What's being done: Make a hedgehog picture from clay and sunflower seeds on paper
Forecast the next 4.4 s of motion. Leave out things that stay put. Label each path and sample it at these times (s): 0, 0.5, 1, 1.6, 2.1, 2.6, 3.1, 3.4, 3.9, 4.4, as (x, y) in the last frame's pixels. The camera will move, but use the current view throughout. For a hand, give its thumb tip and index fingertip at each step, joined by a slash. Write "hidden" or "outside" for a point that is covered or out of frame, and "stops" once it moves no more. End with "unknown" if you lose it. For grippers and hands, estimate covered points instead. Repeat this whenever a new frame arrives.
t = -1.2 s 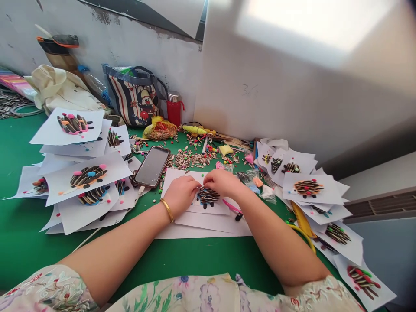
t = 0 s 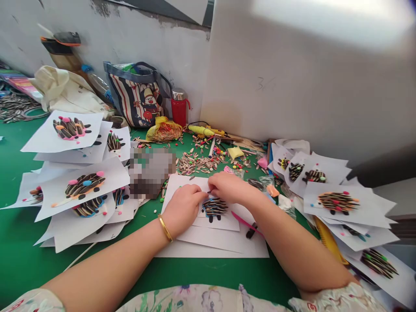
left hand: (200, 199)/(208, 199) (199, 200)/(207, 203) (199, 200)/(207, 203) (200, 201)/(208, 203) (199, 201)/(208, 202) (200, 201)/(210, 199) (198, 200)/(211, 198) (198, 201)/(211, 199) (200, 201)/(210, 200) (186, 187)/(197, 182)
right hand: (214, 190)/(212, 191) (216, 191)/(213, 195) (216, 196)/(212, 200) (216, 198)/(214, 203) (215, 198)/(213, 203) (220, 196)/(213, 199) (254, 190)/(245, 188) (240, 199)/(231, 195) (223, 205)/(211, 199) (242, 202)/(235, 195)

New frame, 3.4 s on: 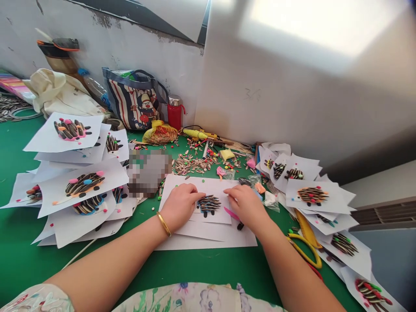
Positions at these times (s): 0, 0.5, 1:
left hand: (193, 198)/(205, 196) (195, 198)/(205, 197) (182, 185)/(192, 181)
right hand: (231, 195)/(223, 192) (216, 201)/(205, 197) (233, 198)/(227, 193)

